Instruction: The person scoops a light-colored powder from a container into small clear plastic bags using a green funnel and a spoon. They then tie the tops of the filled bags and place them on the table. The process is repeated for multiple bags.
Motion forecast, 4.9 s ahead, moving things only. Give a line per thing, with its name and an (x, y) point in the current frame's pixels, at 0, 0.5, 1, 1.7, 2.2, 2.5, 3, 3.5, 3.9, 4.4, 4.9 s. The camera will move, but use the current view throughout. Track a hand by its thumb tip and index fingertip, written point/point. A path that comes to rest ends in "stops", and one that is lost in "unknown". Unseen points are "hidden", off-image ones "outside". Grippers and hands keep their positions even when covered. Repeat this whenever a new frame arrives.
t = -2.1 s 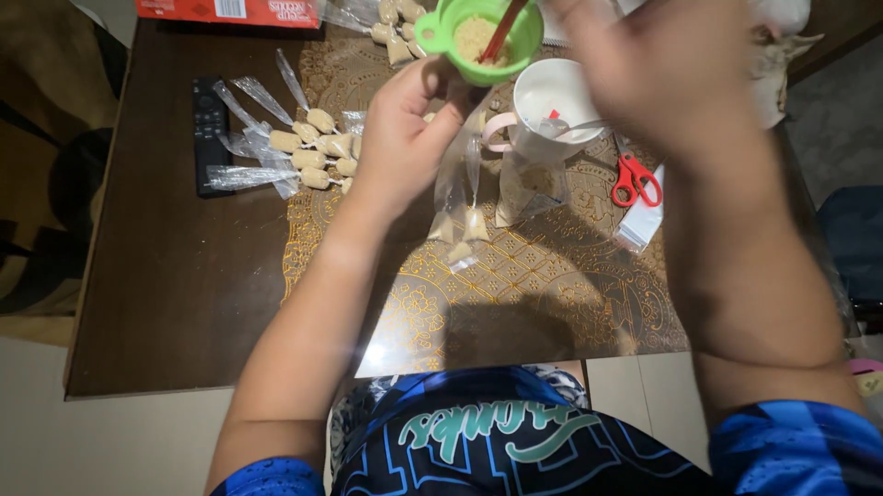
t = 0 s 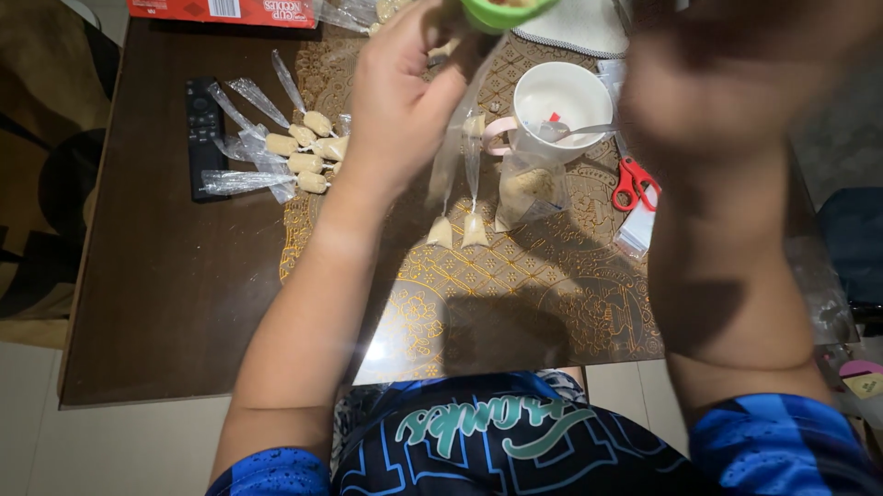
green funnel: (505, 10) (488, 34) (493, 59) (746, 74) (835, 128) (882, 144) outside (860, 147) (821, 104) (751, 94) (730, 90)
thin red stick: hidden (553, 20) (600, 51) (813, 67) outside outside outside outside outside outside outside
small narrow clear bag of powder: (444, 168) (441, 186) (453, 196) (580, 233) (622, 241) (645, 245) (678, 250) (659, 252) (643, 244) (627, 236) (621, 236)
left hand: (469, 50)/(482, 18) (464, 100)/(470, 66) (468, 125)/(479, 88) (646, 144)/(662, 114) (740, 174)/(767, 155) (779, 183)/(804, 161) (815, 175)/(836, 151) (751, 171)/(792, 137) (720, 158)/(759, 123) (675, 148)/(712, 112) (666, 136)/(692, 113)

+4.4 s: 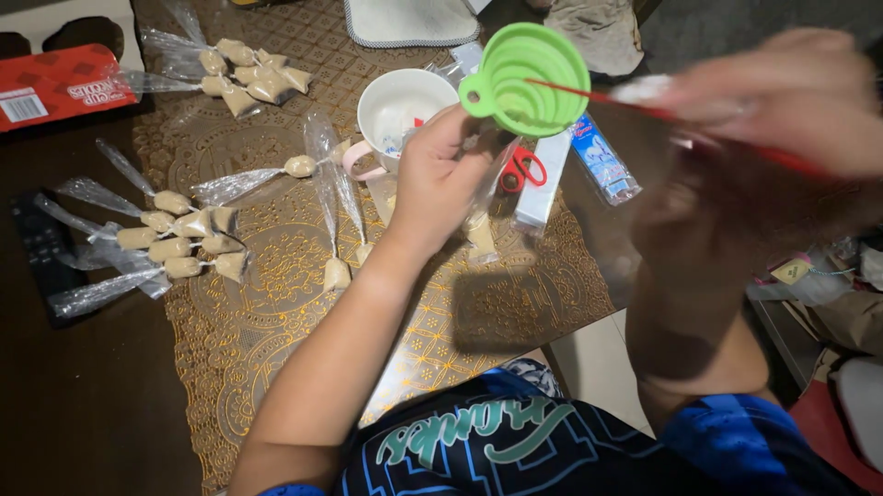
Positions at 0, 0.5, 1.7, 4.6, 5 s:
green funnel: (531, 80) (511, 83) (401, 141) (311, 199) (311, 199)
thin red stick: (662, 116) (618, 106) (408, 129) (275, 160) (275, 160)
small narrow clear bag of powder: (480, 237) (475, 239) (345, 262) (341, 224) (341, 224)
left hand: (491, 144)/(508, 104) (478, 136)/(492, 109) (327, 136)/(336, 112) (320, 176)/(386, 190) (311, 185)/(375, 200)
right hand: (605, 112)/(632, 96) (587, 80)/(594, 77) (417, 84)/(425, 63) (281, 71)/(294, 109) (331, 79)/(338, 127)

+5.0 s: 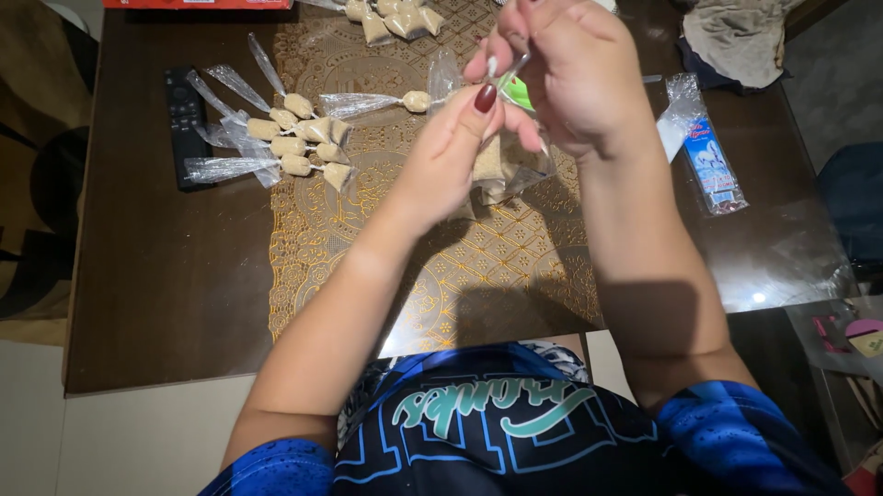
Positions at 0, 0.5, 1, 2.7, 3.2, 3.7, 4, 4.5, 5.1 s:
small narrow clear bag of powder: (488, 145) (481, 88) (473, 133) (501, 15) (514, 114) (510, 133) (509, 136) (527, 69) (517, 98)
left hand: (484, 93)/(526, 131) (456, 104)/(484, 119) (430, 82)/(431, 49) (494, 38)/(507, 3) (522, 66)/(550, 98) (504, 70)/(542, 99) (502, 75)/(536, 106) (497, 82)/(522, 110) (489, 78)/(505, 56)
right hand: outside/(521, 43) (558, 3)/(544, 40) (475, 116)/(460, 100) outside unknown

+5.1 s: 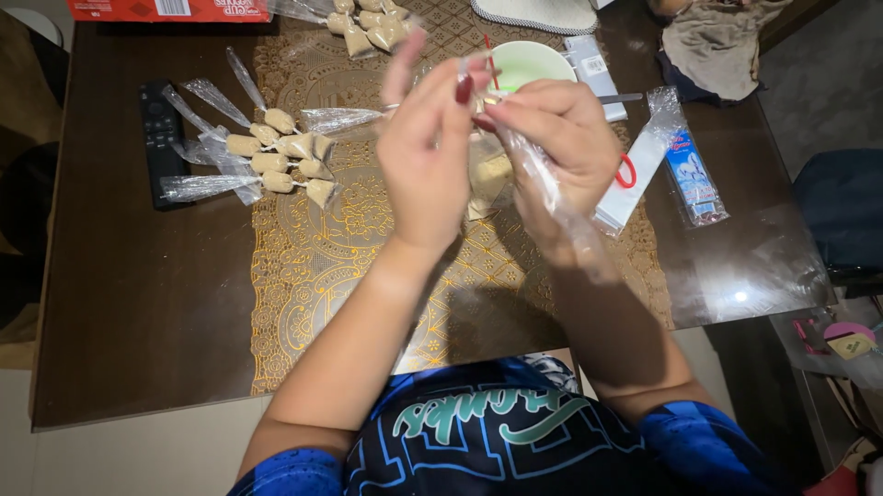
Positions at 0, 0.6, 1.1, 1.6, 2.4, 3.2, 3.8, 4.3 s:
small narrow clear bag of powder: (494, 117) (494, 123) (519, 123) (521, 147) (530, 148) (515, 158) (509, 150) (511, 159)
left hand: (466, 98)/(481, 77) (488, 169)/(482, 107) (484, 179)/(485, 101) (477, 175)/(491, 105) (483, 86)/(504, 69) (526, 124)/(519, 113) (506, 77)/(501, 68) (505, 98)/(500, 86)
right hand: (489, 121)/(493, 107) (518, 108)/(515, 98) (513, 105)/(530, 81) (520, 111)/(516, 72) (538, 101)/(558, 93) (531, 127)/(559, 123) (522, 151)/(548, 147) (526, 171)/(550, 160)

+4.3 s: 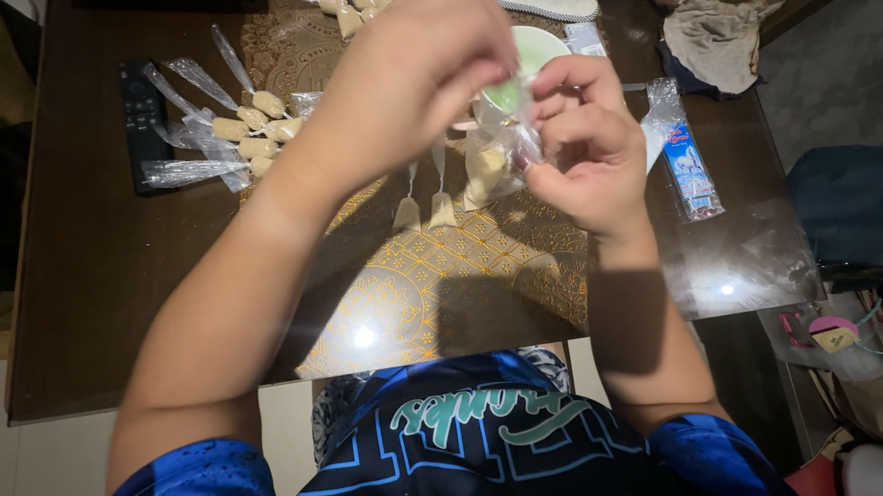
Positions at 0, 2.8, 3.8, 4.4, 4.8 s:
small narrow clear bag of powder: (505, 145) (471, 147) (477, 236) (458, 186) (469, 187)
left hand: (501, 79)/(495, 66) outside (470, 157)/(488, 134) (465, 122)/(479, 63) (469, 156)/(486, 58)
right hand: (520, 158)/(545, 147) (478, 92)/(473, 44) (501, 106)/(474, 71) (494, 168)/(501, 152) (470, 168)/(492, 119)

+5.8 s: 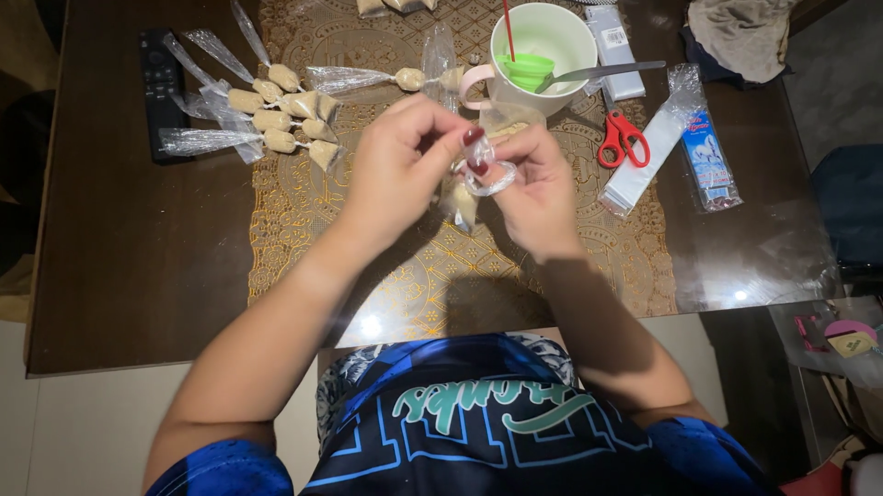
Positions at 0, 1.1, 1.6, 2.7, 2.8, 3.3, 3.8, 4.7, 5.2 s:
small narrow clear bag of powder: (465, 201) (494, 167) (493, 181) (400, 175) stops
metal spoon: (597, 72) (597, 72) (597, 72) (597, 72) (597, 72) (625, 43) (590, 113) (552, 135) (568, 125)
large open clear bag of powder: (505, 132) (505, 132) (505, 132) (505, 132) (505, 132) (505, 132) (531, 144) (529, 140) (527, 133)
left hand: (465, 138)/(466, 130) (426, 71)/(430, 82) (380, 48)/(391, 57) (396, 53)/(384, 8) (469, 136)/(480, 84) (525, 205)/(482, 104) (517, 181)/(499, 104) (524, 181)/(507, 109) (516, 175)/(517, 113)
right hand: (481, 170)/(497, 157) (479, 164)/(481, 165) (479, 176)/(485, 175) (596, 136)/(596, 106) (612, 128)/(610, 112) (656, 27)/(640, 33) (618, 149)/(613, 132) (568, 187)/(555, 164) (588, 166)/(582, 157)

